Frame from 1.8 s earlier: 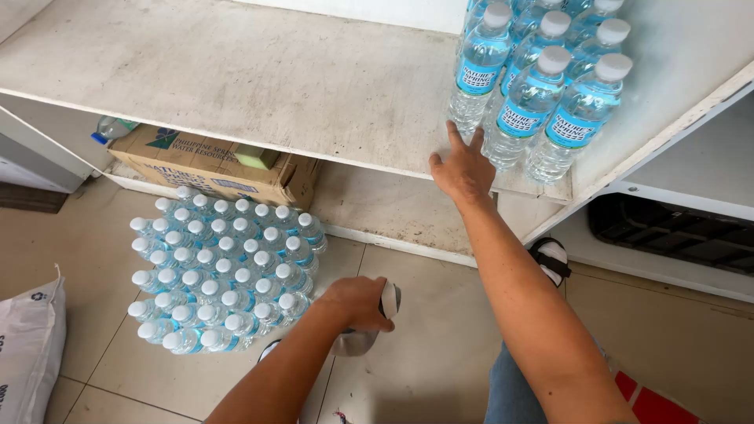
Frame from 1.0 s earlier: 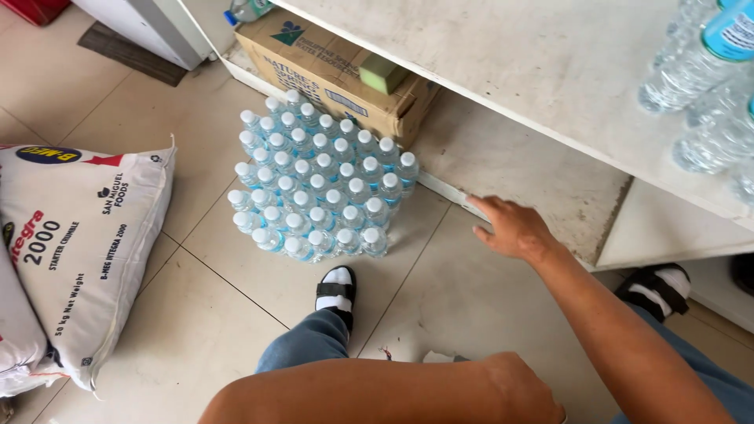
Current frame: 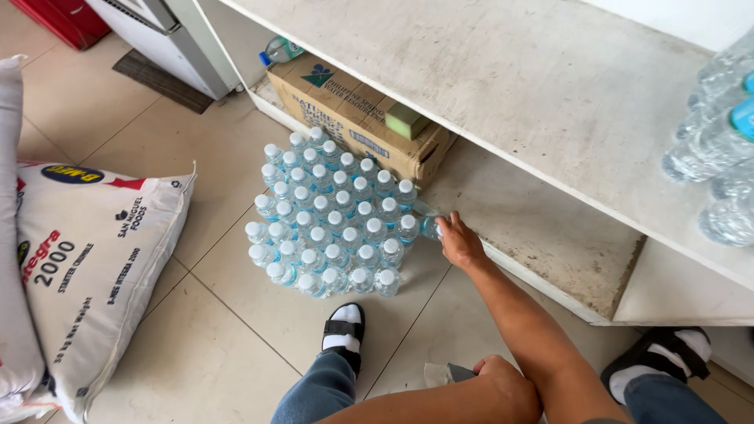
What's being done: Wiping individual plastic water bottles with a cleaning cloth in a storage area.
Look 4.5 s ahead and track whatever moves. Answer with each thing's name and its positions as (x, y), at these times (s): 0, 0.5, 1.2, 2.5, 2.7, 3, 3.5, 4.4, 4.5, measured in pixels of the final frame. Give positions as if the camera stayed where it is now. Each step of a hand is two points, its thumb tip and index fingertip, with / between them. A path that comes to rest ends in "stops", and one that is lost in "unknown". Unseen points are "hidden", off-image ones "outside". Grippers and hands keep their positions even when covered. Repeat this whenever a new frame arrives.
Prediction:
clear water bottle with blue label: (429, 226) (459, 302) (429, 320) (391, 303) (406, 293) (398, 312) (397, 311) (392, 304) (392, 301)
grey and white cleaning cloth: (448, 375) (447, 345) (398, 333) (352, 258) (366, 251) (348, 266) (349, 256) (361, 254) (363, 252)
left hand: outside (432, 359)/(438, 331) (439, 355)/(427, 296) (328, 211)/(348, 194) (353, 230)/(368, 209) (374, 234)/(363, 230) (360, 223)/(348, 223) (376, 226)/(360, 221) (380, 223)/(358, 214)
right hand: (443, 239)/(439, 222) (472, 280)/(468, 262) (444, 273)/(431, 249) (396, 309)/(376, 303) (419, 293)/(395, 293) (398, 314)/(387, 300) (398, 313)/(397, 299) (402, 293)/(390, 298) (403, 292)/(392, 294)

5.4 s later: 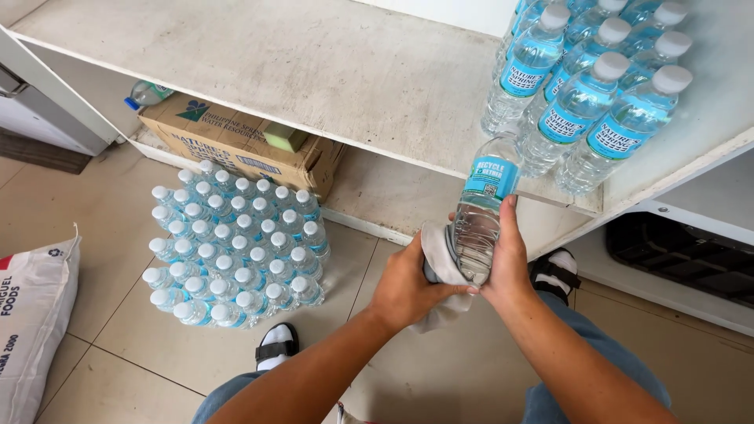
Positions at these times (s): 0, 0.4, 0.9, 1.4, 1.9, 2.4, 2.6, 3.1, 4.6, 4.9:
clear water bottle with blue label: (484, 205) (471, 217) (416, 238) (414, 247) (405, 265) (481, 192) (481, 198) (425, 225) (482, 192) (436, 216)
grey and white cleaning cloth: (442, 273) (435, 288) (402, 254) (391, 236) (365, 216) (448, 267) (443, 276) (411, 251) (444, 258) (421, 247)
left hand: (476, 295)/(441, 250) (474, 296)/(453, 243) (439, 226)/(407, 215) (419, 206)/(393, 199) (374, 184)/(364, 189) (485, 279)/(456, 236) (485, 277)/(455, 236) (444, 228)/(413, 208) (473, 276)/(448, 229) (454, 238)/(426, 216)
right hand: (519, 197)/(466, 208) (507, 202)/(455, 206) (437, 241)/(420, 219) (416, 263)/(410, 224) (409, 267)/(404, 267) (507, 187)/(475, 191) (510, 190)/(470, 195) (447, 231)/(420, 228) (508, 195)/(481, 187) (468, 226)/(433, 216)

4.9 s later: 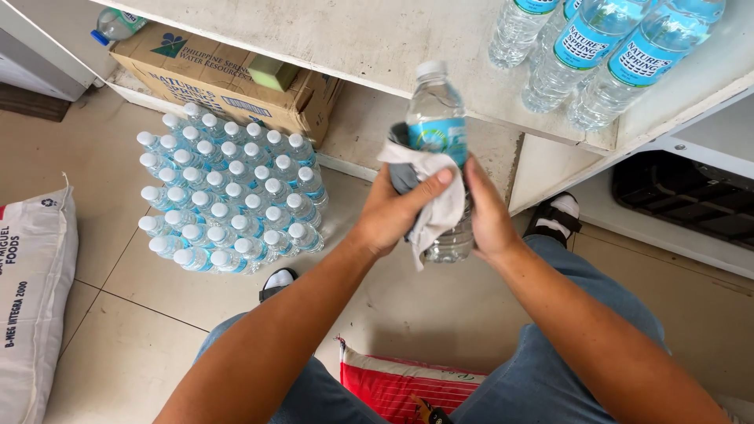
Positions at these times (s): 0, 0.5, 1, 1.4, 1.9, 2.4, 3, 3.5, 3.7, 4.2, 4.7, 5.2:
clear water bottle with blue label: (439, 155) (418, 198) (426, 187) (511, 128) (442, 162) (429, 203) (431, 204) (459, 138) (509, 127) (518, 134) (496, 148) (428, 184)
grey and white cleaning cloth: (422, 191) (377, 142) (388, 152) (461, 223) (426, 202) (393, 160) (370, 140) (430, 196) (457, 221) (459, 226) (452, 232) (406, 184)
left hand: (459, 178)/(428, 158) (411, 126)/(380, 112) (417, 134)/(399, 126) (508, 232)/(472, 191) (467, 182)/(437, 162) (428, 145)/(400, 133) (407, 125)/(385, 122) (460, 184)/(432, 160) (502, 231)/(460, 182) (492, 232)/(464, 195) (482, 231)/(464, 194) (451, 167)/(414, 151)
right hand: (475, 165)/(436, 156) (409, 215)/(414, 198) (431, 188)/(414, 189) (557, 122)/(501, 125) (485, 151)/(432, 155) (435, 179)/(403, 193) (429, 194)/(420, 196) (481, 134)/(452, 155) (559, 111)/(512, 117) (575, 113)/(509, 118) (549, 126)/(489, 129) (451, 178)/(423, 157)

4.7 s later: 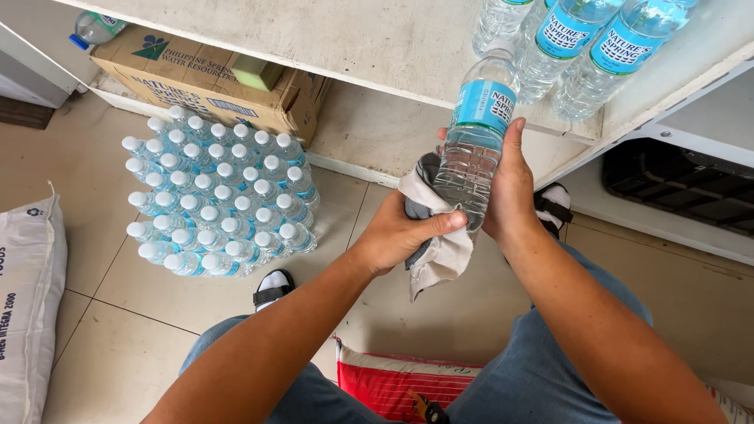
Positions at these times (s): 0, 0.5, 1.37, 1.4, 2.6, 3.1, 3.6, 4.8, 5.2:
clear water bottle with blue label: (477, 139) (411, 178) (402, 221) (402, 219) (470, 144) (411, 211) (423, 193) (483, 135) (474, 136)
grey and white cleaning cloth: (436, 226) (388, 179) (371, 160) (371, 160) (429, 228) (369, 161) (386, 161) (431, 204) (434, 214)
left hand: (465, 224)/(447, 187) (431, 161)/(396, 145) (399, 142)/(380, 136) (403, 144)/(382, 137) (470, 225)/(448, 195) (397, 132)/(384, 137) (411, 143)/(396, 132) (456, 221)/(429, 189) (480, 235)/(444, 195)
right hand: (528, 116)/(470, 120) (432, 172)/(405, 151) (392, 201)/(389, 216) (395, 198)/(390, 214) (508, 120)/(475, 118) (405, 208)/(405, 158) (413, 190)/(405, 192) (533, 111)/(479, 121) (514, 115)/(470, 126)

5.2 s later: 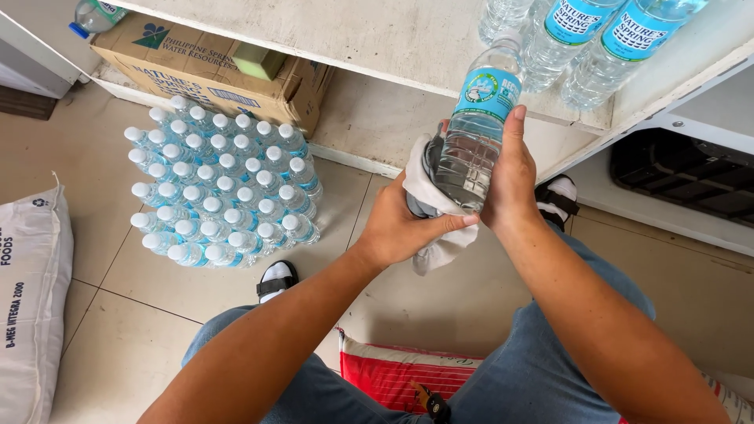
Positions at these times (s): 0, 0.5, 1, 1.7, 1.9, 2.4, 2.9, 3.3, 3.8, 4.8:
clear water bottle with blue label: (481, 125) (480, 127) (413, 185) (439, 148) (491, 116) (510, 114) (413, 155) (407, 194) (422, 169) (505, 112)
grey and white cleaning cloth: (438, 205) (434, 207) (386, 151) (408, 169) (443, 199) (446, 212) (399, 179) (353, 137) (380, 147) (433, 207)
left hand: (486, 226)/(449, 185) (464, 208)/(447, 184) (431, 143)/(394, 123) (442, 159)/(414, 138) (485, 202)/(453, 168) (477, 230)/(457, 191) (441, 151)/(414, 148) (382, 116)/(362, 121) (406, 127)/(391, 124) (473, 227)/(451, 175)
right hand: (523, 103)/(477, 114) (523, 117)/(486, 113) (432, 164)/(411, 144) (429, 160)/(430, 158) (522, 100)/(480, 113) (561, 95)/(509, 95) (440, 157)/(430, 128) (407, 237)/(410, 205) (413, 200)/(413, 183) (522, 99)/(493, 97)

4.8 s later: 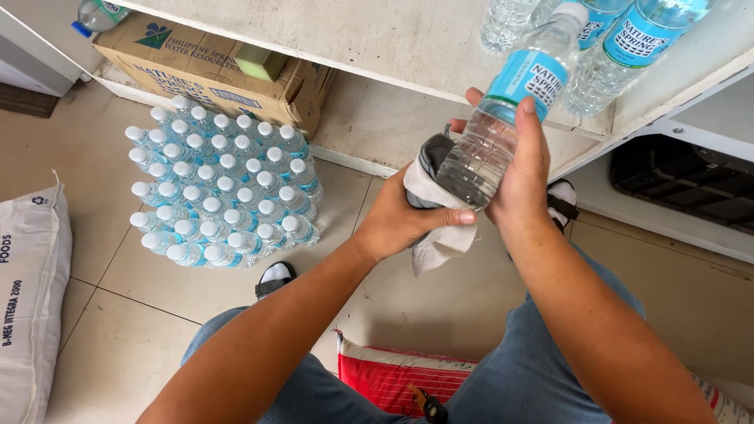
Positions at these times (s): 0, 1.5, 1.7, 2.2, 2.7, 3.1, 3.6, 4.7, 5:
clear water bottle with blue label: (512, 111) (429, 156) (476, 111) (468, 118) (428, 151) (422, 192) (427, 189) (445, 143) (427, 144)
grey and white cleaning cloth: (439, 205) (403, 163) (446, 204) (440, 211) (408, 174) (381, 143) (382, 136) (431, 200) (408, 173)
left hand: (479, 225)/(457, 173) (439, 153)/(412, 141) (488, 203)/(453, 172) (483, 207)/(457, 176) (458, 161)/(420, 137) (421, 128)/(390, 114) (419, 128)/(385, 103) (484, 197)/(449, 155) (462, 163)/(416, 126)
right hand: (531, 98)/(500, 96) (437, 166)/(423, 167) (511, 108)/(477, 125) (497, 117)/(472, 133) (466, 160)/(415, 159) (418, 215)/(419, 177) (432, 205)/(418, 195) (491, 141)/(422, 148) (459, 167)/(410, 179)

